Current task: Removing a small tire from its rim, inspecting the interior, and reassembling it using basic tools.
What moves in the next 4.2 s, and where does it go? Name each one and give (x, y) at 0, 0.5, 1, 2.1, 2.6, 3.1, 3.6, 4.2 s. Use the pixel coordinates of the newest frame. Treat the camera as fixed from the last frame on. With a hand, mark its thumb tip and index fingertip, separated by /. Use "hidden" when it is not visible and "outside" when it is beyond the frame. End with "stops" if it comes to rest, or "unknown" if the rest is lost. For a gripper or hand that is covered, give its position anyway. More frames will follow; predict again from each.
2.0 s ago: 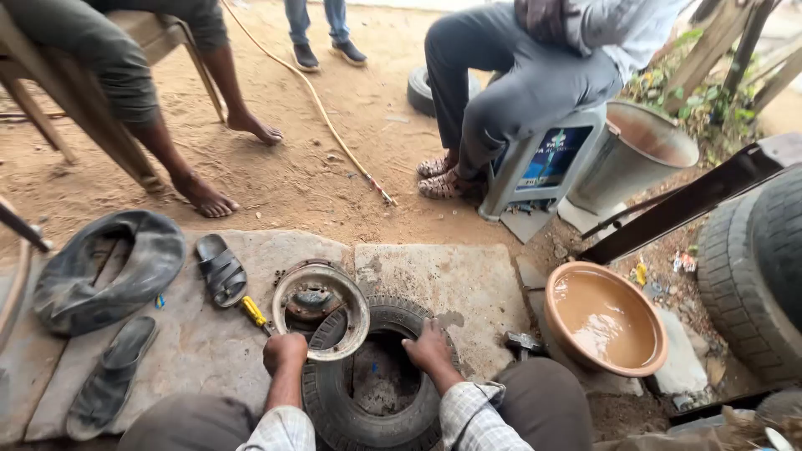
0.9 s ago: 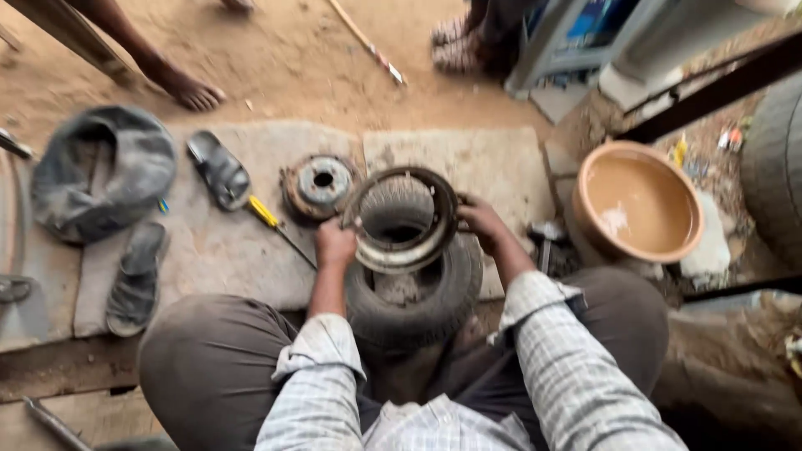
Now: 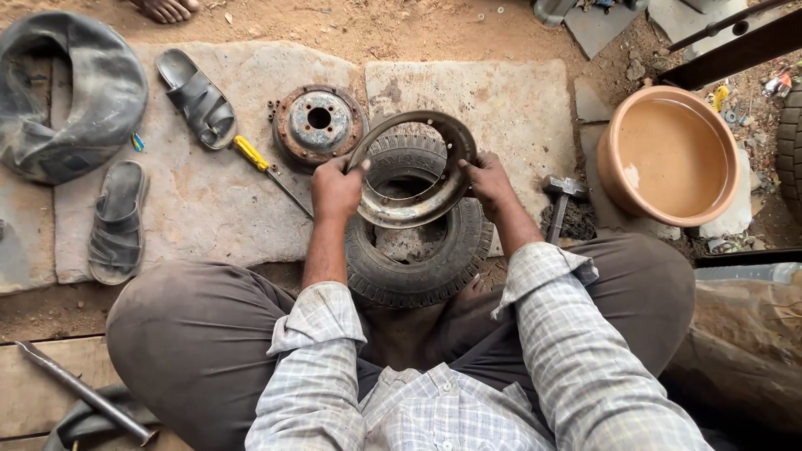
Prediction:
metal wheel rim half: (411, 169) (410, 170) (385, 134) (413, 205) (405, 210) (399, 215) stops
left hand: (367, 161)/(359, 159) (372, 148)/(360, 154) (329, 153)/(339, 170) (373, 218)/(362, 215) (364, 227)/(351, 222) (417, 224)/(404, 221) (430, 231)/(411, 248) (422, 235)/(408, 247)
right hand: (461, 160)/(452, 165) (461, 164)/(452, 167) (430, 180)/(420, 187) (455, 203)/(458, 191) (446, 212)/(456, 193) (444, 216)/(450, 212) (442, 217)/(444, 212) (441, 220)/(442, 212)

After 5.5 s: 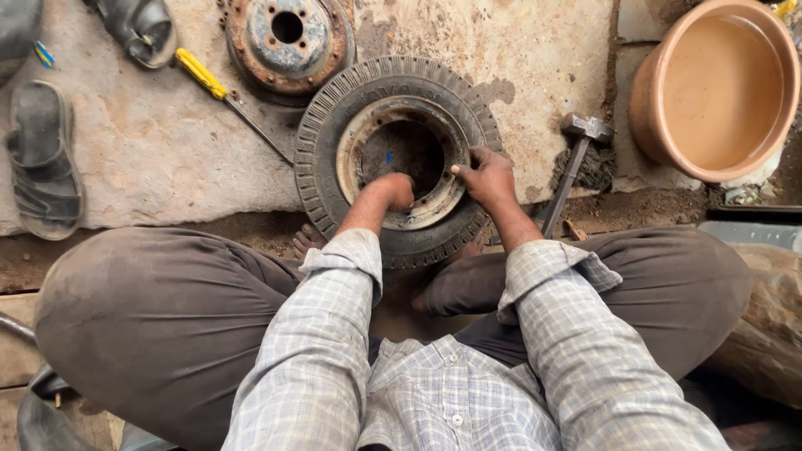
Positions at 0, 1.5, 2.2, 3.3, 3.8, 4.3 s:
metal wheel rim half: (402, 163) (405, 165) (409, 170) (414, 165) (431, 162) (431, 162)
small black tire: (399, 163) (401, 166) (407, 169) (414, 164) (426, 161) (426, 161)
left hand: (403, 200)/(406, 197) (428, 235)/(401, 210) (403, 272)/(403, 199) (404, 247)/(405, 198) (438, 152)/(413, 98) (94, 289)/(98, 243)
right hand: (455, 170)/(466, 155) (466, 152)/(467, 131) (456, 153)/(470, 128) (421, 193)/(417, 190) (742, 163)/(732, 149) (788, 307)/(771, 293)

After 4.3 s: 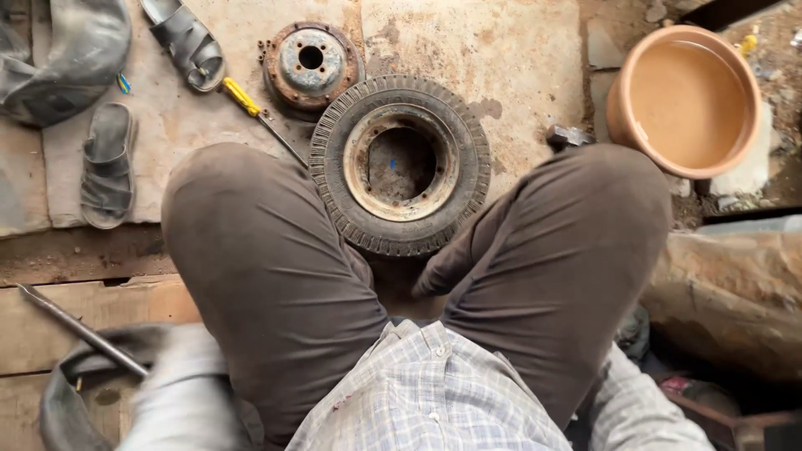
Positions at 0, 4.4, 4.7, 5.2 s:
tan plastic parts box with hinged lid: hidden (566, 432) (579, 443) (574, 431)
right hand: (744, 299)/(730, 289) (540, 439)/(542, 432) (526, 431)/(533, 426) (529, 427)/(539, 431)

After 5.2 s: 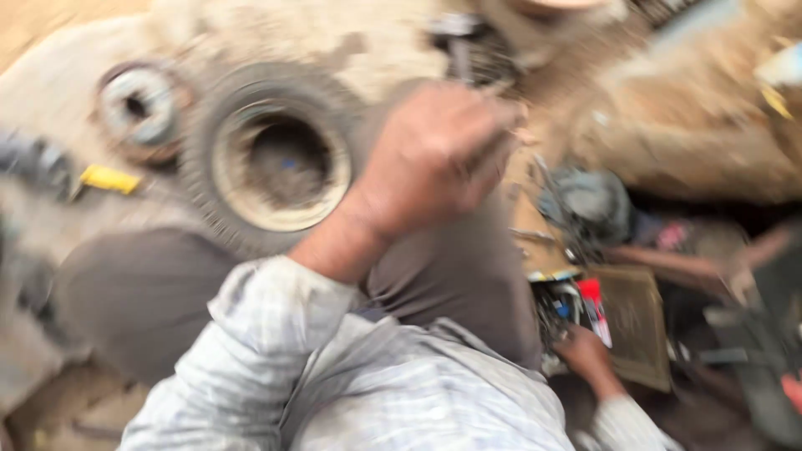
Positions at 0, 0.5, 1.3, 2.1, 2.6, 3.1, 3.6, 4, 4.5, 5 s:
left hand: (496, 144)/(502, 115) (241, 192)/(197, 178) (240, 197)/(183, 184) (241, 193)/(189, 185) (242, 196)/(198, 185) (244, 194)/(197, 183) (240, 199)/(203, 185) (237, 192)/(184, 182) (269, 190)/(258, 181) (305, 208)/(302, 202)
right hand: (556, 340)/(567, 338) (397, 134)/(403, 118) (313, 206)/(310, 202) (310, 210)/(314, 200) (312, 208)/(325, 197) (314, 199)/(325, 181) (309, 203)/(318, 186) (311, 204)/(322, 189) (318, 201)/(319, 196) (312, 197)/(318, 186)

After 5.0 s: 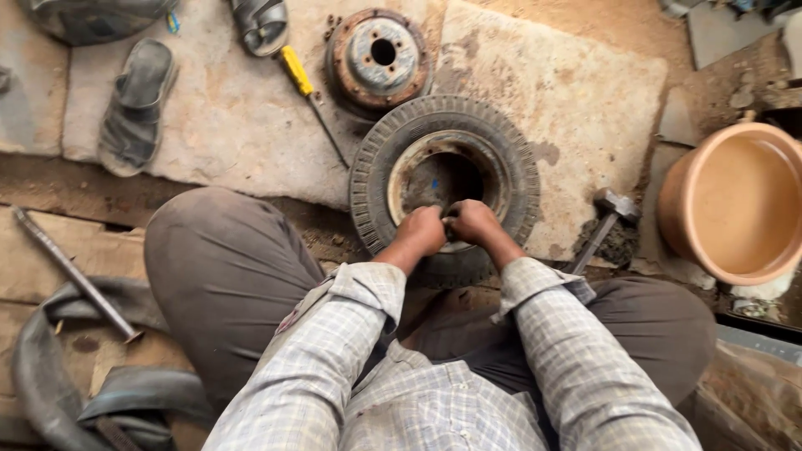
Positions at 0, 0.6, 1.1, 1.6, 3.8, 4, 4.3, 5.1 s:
left hand: (441, 226)/(438, 218) (444, 232)/(446, 223) (455, 227)/(454, 220) (451, 223)/(448, 216) (357, 147)/(349, 140) (314, 162)/(312, 161) (341, 189)/(332, 194) (472, 131)/(469, 132)
right hand: (446, 221)/(453, 215) (461, 211)/(462, 207) (497, 191)/(498, 189) (525, 185)/(560, 171) unknown

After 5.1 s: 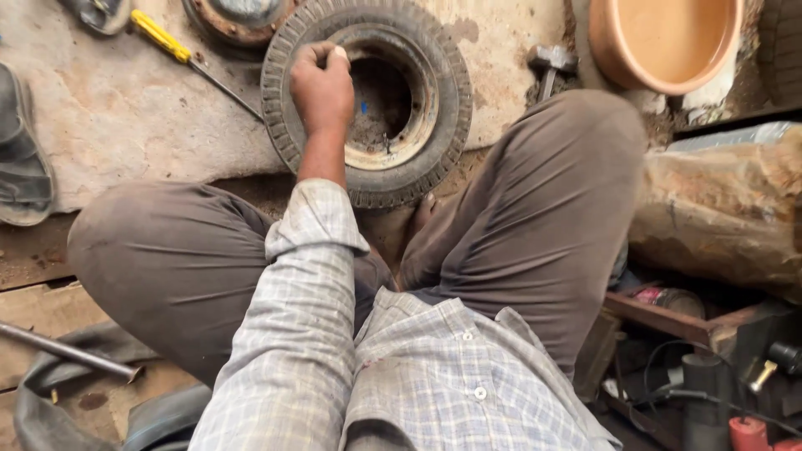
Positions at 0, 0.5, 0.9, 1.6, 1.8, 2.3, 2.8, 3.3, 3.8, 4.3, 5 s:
tan plastic parts box with hinged lid: (597, 355) (601, 272) (625, 143) (445, 72) (462, 103) (456, 106) (450, 99) (456, 102) (457, 105) (453, 98) (454, 98)
left hand: (337, 47)/(335, 50) (348, 87)/(343, 83) (380, 46)/(377, 38) (377, 114)/(375, 60) (363, 132)/(362, 88) (365, 141)/(369, 90) (369, 137)/(368, 74) (369, 140)/(372, 93) (363, 138)/(370, 98) stops
right hand: (565, 333)/(568, 337) (546, 275)/(557, 280) (555, 192)/(565, 199) (510, 197)/(513, 198) (493, 232)/(509, 214) (564, 147)/(567, 126) (543, 159)/(538, 141) (462, 157)/(460, 125) (471, 187)/(469, 166) (423, 171)/(406, 154) (394, 202)/(363, 191)

